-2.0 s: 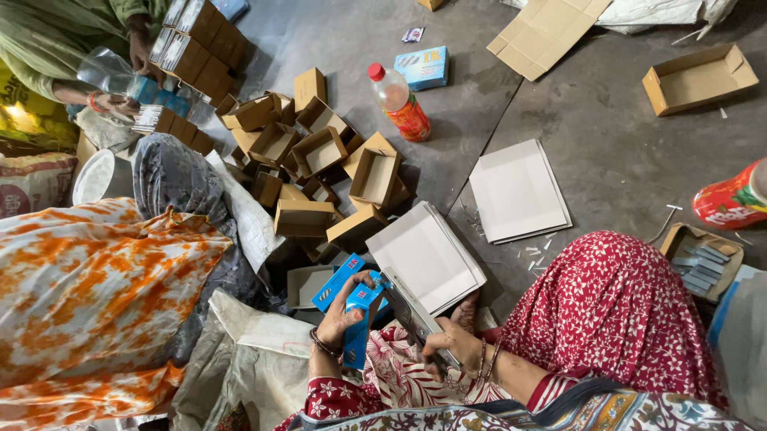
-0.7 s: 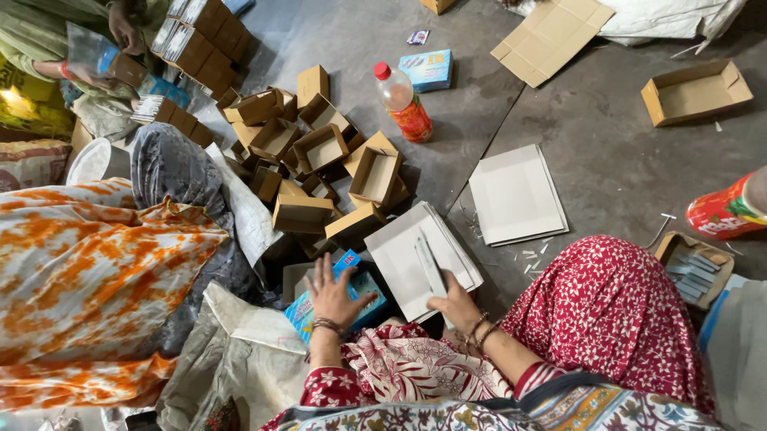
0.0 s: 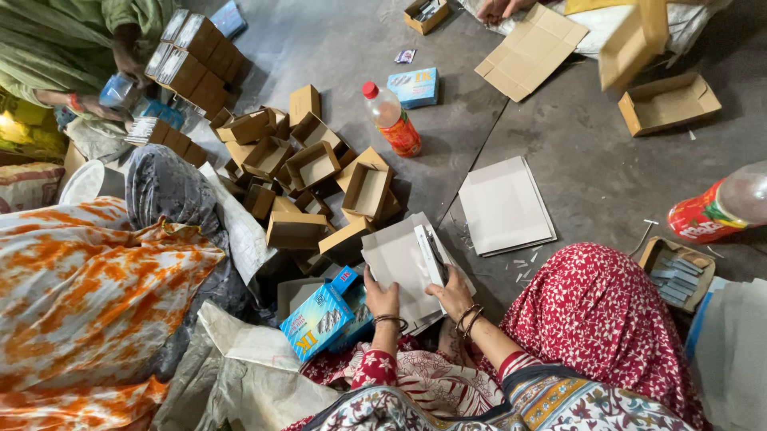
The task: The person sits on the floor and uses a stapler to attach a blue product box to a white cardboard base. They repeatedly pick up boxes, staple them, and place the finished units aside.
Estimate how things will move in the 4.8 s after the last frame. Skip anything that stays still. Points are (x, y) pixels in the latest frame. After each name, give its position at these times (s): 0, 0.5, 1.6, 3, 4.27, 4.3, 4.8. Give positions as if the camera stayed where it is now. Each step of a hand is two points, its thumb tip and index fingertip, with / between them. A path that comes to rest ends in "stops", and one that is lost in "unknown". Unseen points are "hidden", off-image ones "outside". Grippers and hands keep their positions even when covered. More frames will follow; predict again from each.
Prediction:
metal plier stapler: (431, 257) hidden (414, 263) (404, 321) (384, 337) (386, 337) (395, 287)
blue cardboard product box: (407, 271) (394, 318) (417, 360) (356, 330) (347, 329) (347, 329) (324, 299)
left hand: (395, 282)/(366, 264) (362, 315)/(351, 301) (386, 309)/(403, 290) (354, 315)/(359, 288) (346, 326)/(368, 292) (347, 326)/(369, 293) (308, 307)/(300, 265)
right hand: (427, 289)/(444, 265) (437, 260)/(431, 249) (410, 305)/(413, 298) (426, 343)/(410, 346) (421, 381)/(399, 367) (420, 382)/(399, 370) (407, 321)/(417, 273)

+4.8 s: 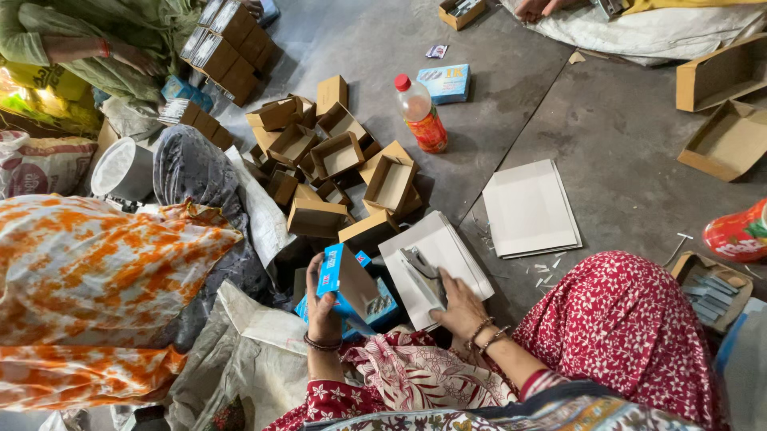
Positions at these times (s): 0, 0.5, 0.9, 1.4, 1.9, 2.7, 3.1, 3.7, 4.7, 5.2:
metal plier stapler: (425, 278) (450, 260) (450, 260) (450, 260) (450, 260) (435, 299) (440, 304) (428, 320) (430, 314) (463, 283)
blue cardboard product box: (348, 287) (409, 284) (415, 328) (416, 338) (429, 347) (367, 315) (372, 319) (373, 328) (372, 314) (419, 294)
left hand: (329, 295)/(322, 254) (355, 316)/(356, 260) (409, 309)/(405, 281) (403, 297)/(395, 278) (402, 293)/(431, 299) (334, 299)/(358, 277) (358, 315)/(374, 285) (377, 322)/(385, 287) (366, 306)/(377, 278) (372, 273)/(362, 264)
right hand: (425, 316)/(436, 269) (448, 268)/(448, 259) (443, 286)/(434, 282) (419, 315)/(424, 296) (430, 292)/(429, 286) (454, 339)/(429, 338) (443, 340)/(418, 337) (427, 359)/(426, 355) (440, 364)/(420, 338) (451, 316)/(464, 274)

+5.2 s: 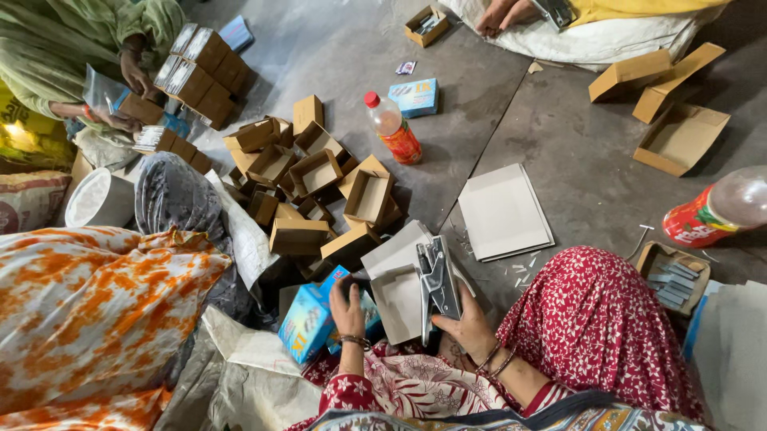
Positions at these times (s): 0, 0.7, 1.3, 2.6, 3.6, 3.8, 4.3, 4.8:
metal plier stapler: (436, 285) (424, 284) (467, 359) (430, 304) (458, 317) (463, 319) (464, 308) (463, 307)
strip of staples: hidden hidden hidden hidden (625, 243) (498, 306) (458, 305) (463, 305)
left hand: (353, 281)/(344, 272) (418, 296)/(411, 291) (424, 349)/(429, 333) (425, 297)/(444, 290) (452, 319)/(474, 318) (466, 322)/(476, 313) stops
right hand: (433, 320)/(443, 278) (430, 314)/(450, 268) (508, 384)/(481, 384) (655, 241)/(650, 237) (637, 249)/(646, 229) (511, 311)/(510, 289) (464, 325)/(452, 308) (468, 318)/(459, 298)

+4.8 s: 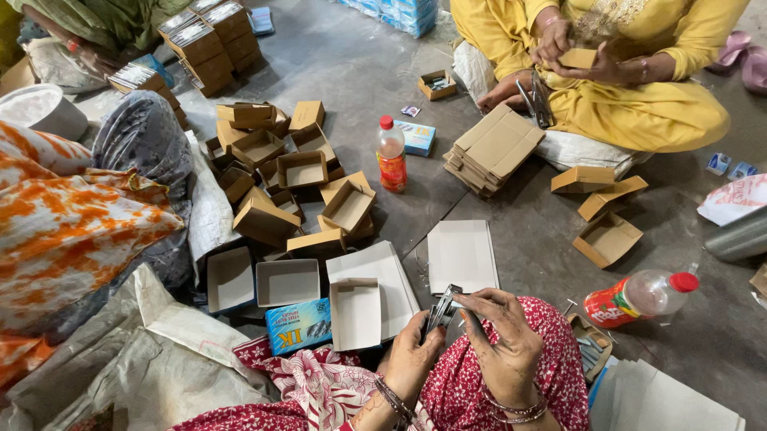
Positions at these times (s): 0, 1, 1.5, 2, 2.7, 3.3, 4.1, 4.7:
metal plier stapler: (439, 316) (418, 317) (373, 315) (428, 345) (386, 294) (389, 280) (394, 281) (377, 350)
blue cardboard product box: (356, 314) (356, 314) (356, 314) (356, 314) (356, 314) (347, 315) (340, 325) (312, 310)
left hand: (441, 330)/(443, 322) (422, 336)/(417, 312) (347, 286)/(378, 297) (433, 355)/(425, 312) (366, 275)/(371, 283) (328, 289)/(321, 282) (323, 290)/(339, 273) (307, 314)/(317, 286)
right hand: (459, 317)/(462, 295) (429, 305)/(430, 282) (387, 380)/(383, 359) (431, 320)/(428, 297) (373, 331)/(378, 281) (373, 302)/(373, 303) (386, 313)/(381, 305) (401, 393)/(357, 367)

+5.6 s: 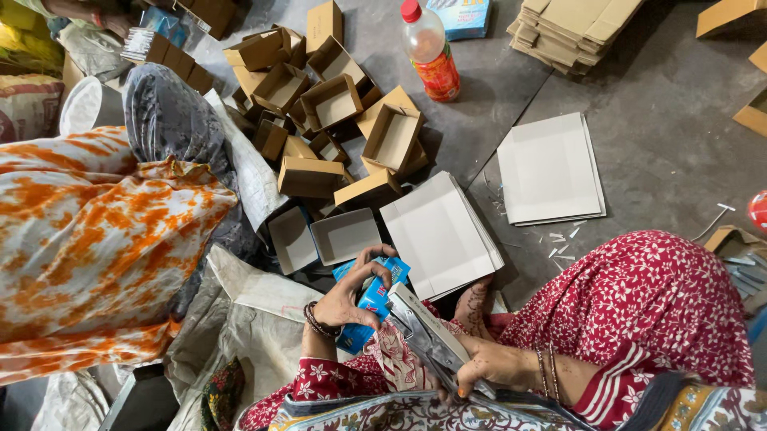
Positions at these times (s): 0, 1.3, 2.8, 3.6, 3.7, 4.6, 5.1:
metal plier stapler: (431, 339) (465, 210) (487, 229) (487, 229) (487, 229) (487, 229) (479, 221)
blue cardboard product box: (373, 302) (325, 285) stops
blue cardboard product box: (441, 236) (427, 217) (417, 256) (427, 271) (425, 273) (441, 321) (417, 307)
left hand: (376, 334)/(388, 285) (448, 251)/(421, 216) (364, 247)/(365, 239) (347, 264)/(365, 245) (370, 267)/(362, 249) (396, 276)/(397, 252) (370, 267)/(401, 249)
right hand: (463, 388)/(425, 359) (448, 240)/(469, 221) (461, 229)/(454, 208) (475, 251)/(471, 225) (468, 257)/(466, 225) (423, 272)/(433, 258) (456, 216)/(462, 199)

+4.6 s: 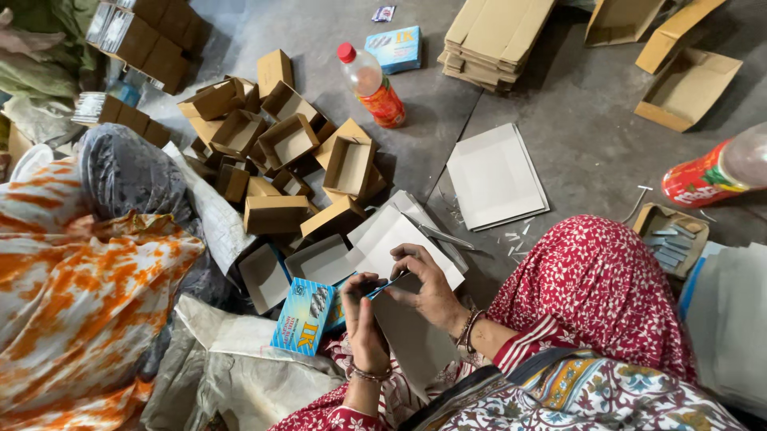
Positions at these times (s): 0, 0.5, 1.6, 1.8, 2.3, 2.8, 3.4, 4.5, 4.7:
metal plier stapler: (441, 236) (430, 236) (429, 236) (422, 262) (410, 325) (412, 328) (405, 347) (410, 257) (411, 245)
blue cardboard product box: (410, 335) (388, 326) (342, 320) (328, 317) (339, 322) (349, 330) (347, 328) (376, 263) (393, 293)
left hand: (362, 298)/(361, 275) (338, 293)/(367, 273) (301, 305)/(330, 272) (304, 316)/(328, 275) (332, 329)/(348, 288) (357, 336)/(364, 292) (354, 334)/(370, 285) (342, 322)/(306, 248) (357, 308)/(343, 276)
right hand: (387, 291)/(394, 276) (415, 235)/(419, 218) (431, 265)/(447, 232) (442, 279)/(419, 274) (434, 350)/(408, 329) (429, 365)/(416, 350) (439, 388)/(403, 347) (422, 251)/(416, 244) (421, 268)/(420, 258)

